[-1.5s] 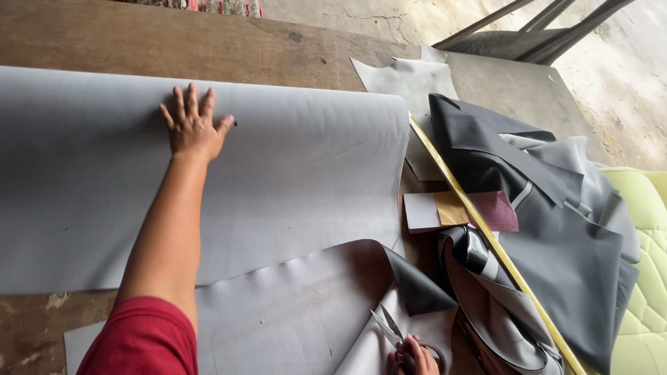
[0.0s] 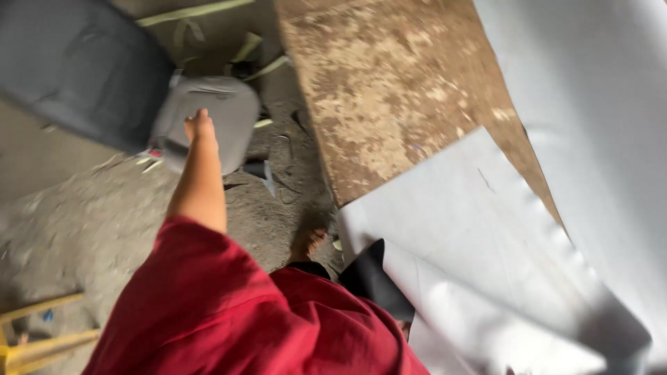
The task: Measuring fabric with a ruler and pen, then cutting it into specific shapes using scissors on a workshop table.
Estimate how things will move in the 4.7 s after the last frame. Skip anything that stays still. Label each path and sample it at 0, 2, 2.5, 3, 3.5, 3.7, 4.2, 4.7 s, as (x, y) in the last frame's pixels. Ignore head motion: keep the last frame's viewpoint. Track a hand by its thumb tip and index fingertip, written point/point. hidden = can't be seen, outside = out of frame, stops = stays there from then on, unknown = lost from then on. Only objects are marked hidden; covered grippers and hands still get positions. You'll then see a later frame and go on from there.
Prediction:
large dark-handled scissors: hidden hidden outside (362, 297) (351, 286) (352, 277) (354, 265) (352, 270)
large grey-backed vinyl panel: (479, 271) (555, 177) (497, 221) (465, 243) (459, 240) (458, 239) (461, 235) (463, 235)
left hand: (213, 105)/(205, 120) (434, 17)/(444, 23) (364, 167)/(361, 151) (363, 211)/(377, 202) (361, 246)/(373, 234) (359, 245)/(373, 234) (361, 245)/(360, 244) (362, 243)/(361, 244)

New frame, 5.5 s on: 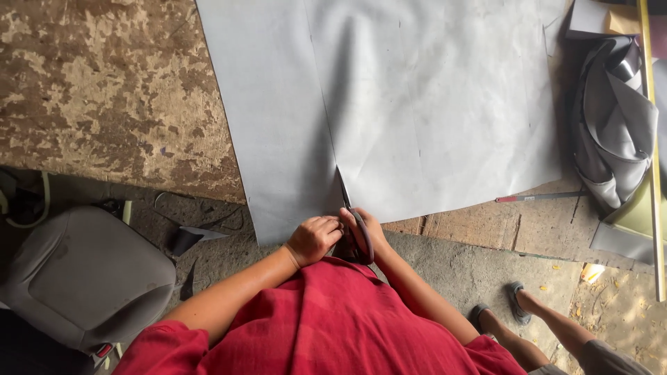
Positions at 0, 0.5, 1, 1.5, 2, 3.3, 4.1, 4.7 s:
large dark-handled scissors: (350, 213) (345, 187) (334, 163) (321, 127) (312, 94) outside (356, 97) (423, 249)
large grey-backed vinyl panel: (391, 109) (385, 103) (383, 91) (385, 91) (400, 91) (399, 77) (406, 77) (397, 84)
black vinyl strip with grey backing: hidden hidden hidden hidden hidden hidden (192, 110) (168, 36)
left hand: (342, 232)/(336, 238) (339, 244)/(334, 246) (329, 249)/(328, 249) (315, 253)/(318, 251) (302, 250)/(302, 246) (277, 242)/(274, 240) (57, 124)/(48, 131) (383, 204)/(386, 190)
right hand: (341, 209)/(342, 216) (333, 179)/(339, 191) (320, 150)/(330, 171) (305, 110)/(317, 136) (294, 69)/(307, 100) outside/(273, 4) (347, 80)/(349, 97) (413, 247)/(413, 259)

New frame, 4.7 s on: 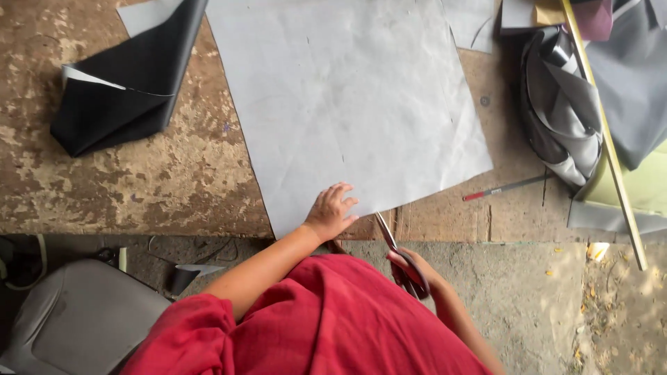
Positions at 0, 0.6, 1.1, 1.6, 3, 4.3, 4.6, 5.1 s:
large dark-handled scissors: (397, 253) (371, 241) (367, 239) (351, 215) (317, 153) (295, 55) (283, 22) outside
large grey-backed vinyl panel: (349, 99) (351, 112) (351, 111) (348, 116) (345, 127) (378, 71) stops
wider black vinyl strip with grey backing: hidden hidden hidden hidden hidden (247, 107) (237, 110) (181, 179)
left hand: (353, 214)/(353, 200) (350, 219)/(346, 222) (348, 222)/(345, 227) (343, 245)/(339, 245) (308, 257)/(308, 252) (240, 262)/(240, 262) (189, 273)/(192, 268) (30, 247)/(34, 249)
right hand: (386, 252)/(389, 264) (357, 240)/(362, 244) (355, 235)/(357, 245) (340, 211)/(344, 223) (299, 142)/(310, 162) (277, 34)/(291, 65) outside/(275, 31) outside

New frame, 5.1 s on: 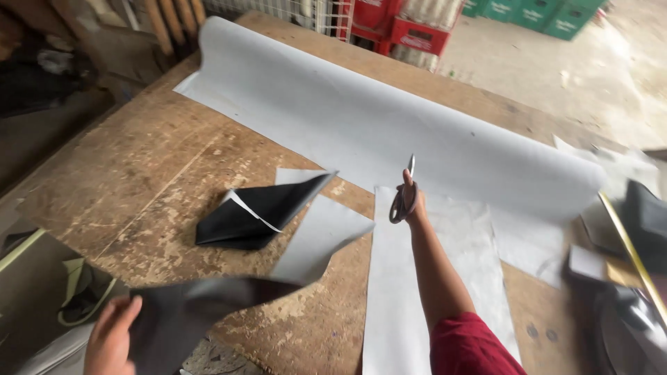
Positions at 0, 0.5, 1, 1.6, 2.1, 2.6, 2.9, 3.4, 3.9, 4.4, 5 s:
large dark-handled scissors: (406, 190) outside outside outside outside outside outside outside outside outside (448, 362)
large grey-backed vinyl panel: (443, 281) (443, 281) (436, 297) (414, 279) (416, 279) (416, 285) (414, 284) (418, 283) (414, 292) (408, 295) (404, 309)
wider black vinyl strip with grey backing: (250, 292) (271, 173) (305, 193) stops
left hand: (137, 301)/(136, 304) (341, 240)/(358, 217) outside (329, 353)/(356, 339) outside outside outside outside outside outside outside
right hand: (405, 169)/(395, 190) outside outside outside outside outside outside outside (429, 374)/outside (430, 354)/(427, 369) (444, 337)/(443, 353)

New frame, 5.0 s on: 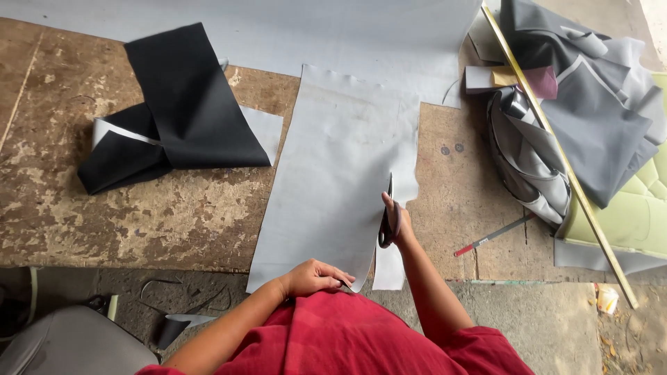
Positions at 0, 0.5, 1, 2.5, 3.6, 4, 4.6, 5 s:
large dark-handled scissors: (390, 208) (393, 194) (398, 175) (406, 123) (404, 123) (421, 119) (293, 260) (236, 361)
large grey-backed vinyl panel: (339, 177) (335, 183) (335, 183) (337, 167) (338, 164) (324, 185) (329, 183) (256, 267)
left hand: (341, 285)/(350, 286) (332, 286)/(344, 287) (313, 281)/(325, 284) (301, 275)/(314, 275) (291, 285)/(306, 286) (277, 296)/(285, 287) (247, 283)/(248, 272) (182, 339)/(167, 327)
right hand: (381, 190)/(385, 204) (380, 199)/(386, 176) (391, 153)/(386, 173) (400, 102)/(400, 116) (396, 110)/(398, 130) (407, 109)/(414, 120) (297, 277)/(287, 256) outside/(208, 365)

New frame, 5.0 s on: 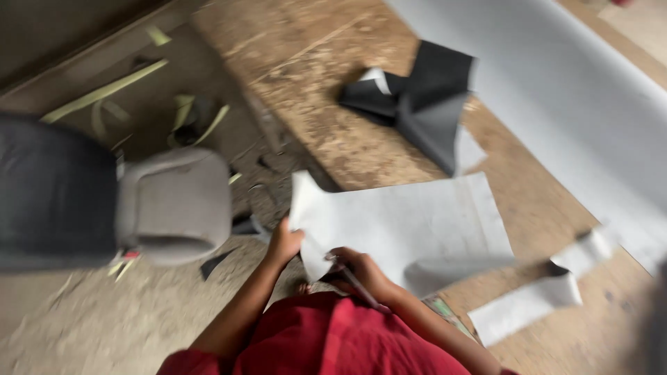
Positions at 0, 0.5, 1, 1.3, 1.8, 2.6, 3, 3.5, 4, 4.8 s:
large dark-handled scissors: (346, 273) (362, 248) (351, 242) (347, 249) (383, 243) (392, 254) (401, 264) (406, 263) (400, 268) (366, 280)
large grey-backed vinyl panel: (401, 229) (320, 269) (316, 273) (307, 264) (315, 251) (312, 253) (317, 258) (320, 257) (315, 257) (311, 274)
left hand: (307, 229)/(300, 215) (286, 259)/(315, 260) (293, 263)/(315, 274) (291, 244)/(309, 248) (297, 242)/(299, 228) (290, 240)/(286, 238) (298, 240)/(295, 235) (300, 245)/(298, 236) (293, 236)/(290, 233) (297, 238)/(305, 234)
right hand: (334, 285)/(327, 257) (339, 264)/(358, 238) (329, 266)/(343, 234) (326, 273)/(334, 244) (355, 253)/(379, 228) (361, 263)/(389, 240) (369, 265)/(399, 244) (374, 267)/(404, 245) (368, 266)/(394, 251) (350, 298)/(363, 264)

